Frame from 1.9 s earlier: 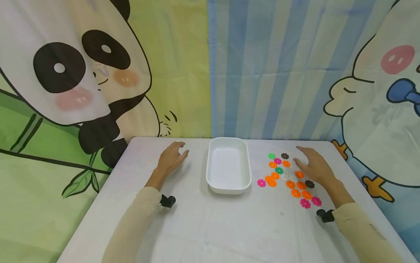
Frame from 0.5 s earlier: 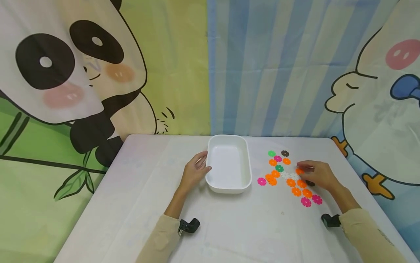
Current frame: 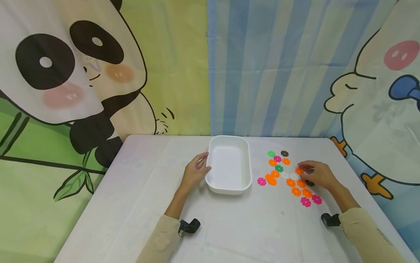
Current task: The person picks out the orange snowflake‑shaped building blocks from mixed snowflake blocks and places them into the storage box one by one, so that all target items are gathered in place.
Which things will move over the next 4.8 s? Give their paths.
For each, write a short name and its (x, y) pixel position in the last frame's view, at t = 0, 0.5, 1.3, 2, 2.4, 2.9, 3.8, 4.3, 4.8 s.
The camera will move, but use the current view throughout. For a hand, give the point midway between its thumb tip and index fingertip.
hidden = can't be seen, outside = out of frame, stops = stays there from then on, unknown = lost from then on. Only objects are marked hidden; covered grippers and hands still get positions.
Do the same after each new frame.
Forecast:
orange snowflake block: (299, 171) (300, 170) (298, 167) (261, 136) (235, 129) (219, 138) (215, 151) stops
right hand: (298, 172) (298, 171) (297, 169) (260, 138) (235, 129) (218, 139) (215, 152) (215, 153) (214, 146)

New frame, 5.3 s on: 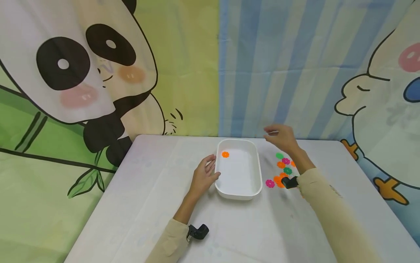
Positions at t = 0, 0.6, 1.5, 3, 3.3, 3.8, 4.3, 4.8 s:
orange snowflake block: (293, 164) (293, 164) (295, 164) (285, 152) (271, 142) (238, 134) (224, 142) (223, 154)
right hand: (263, 134) (296, 164) (294, 163) (284, 154) (269, 142) (238, 135) (223, 141) (222, 154)

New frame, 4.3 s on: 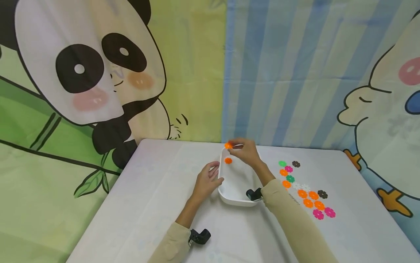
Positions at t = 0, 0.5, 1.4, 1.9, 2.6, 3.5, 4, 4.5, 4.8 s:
orange snowflake block: (228, 146) (227, 159) (227, 166) stops
right hand: (227, 146) (225, 159) (226, 166) (226, 166) (226, 166) (253, 146) (280, 166) (283, 172) (281, 173)

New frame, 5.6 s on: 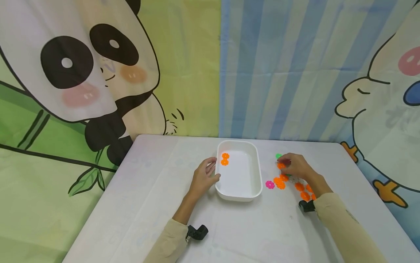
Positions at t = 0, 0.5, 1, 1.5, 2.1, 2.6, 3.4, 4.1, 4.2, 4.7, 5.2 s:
orange snowflake block: (282, 166) (282, 165) (277, 160) (256, 153) (230, 157) (224, 166) (224, 168) stops
right hand: (279, 167) (279, 167) (275, 161) (255, 154) (228, 159) (222, 166) (222, 169) (248, 157) (257, 158) (280, 177) (282, 179)

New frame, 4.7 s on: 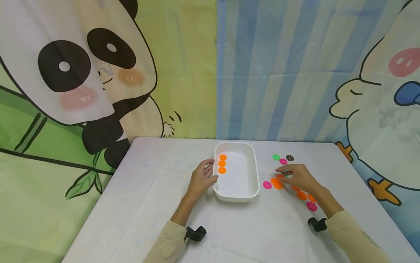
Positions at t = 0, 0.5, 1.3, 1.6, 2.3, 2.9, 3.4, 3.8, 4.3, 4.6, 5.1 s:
orange snowflake block: (280, 178) (280, 177) (281, 178) (281, 178) (281, 174) (255, 162) (228, 165) (222, 171) (221, 175) stops
right hand: (277, 177) (279, 179) (279, 179) (279, 179) (279, 175) (254, 163) (226, 166) (219, 173) (218, 178) stops

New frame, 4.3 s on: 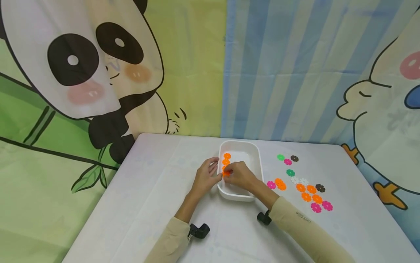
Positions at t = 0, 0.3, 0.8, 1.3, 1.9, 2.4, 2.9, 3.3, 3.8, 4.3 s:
right hand: (222, 176) (222, 177) (223, 176) (224, 175) (258, 166) (277, 181) (279, 186) stops

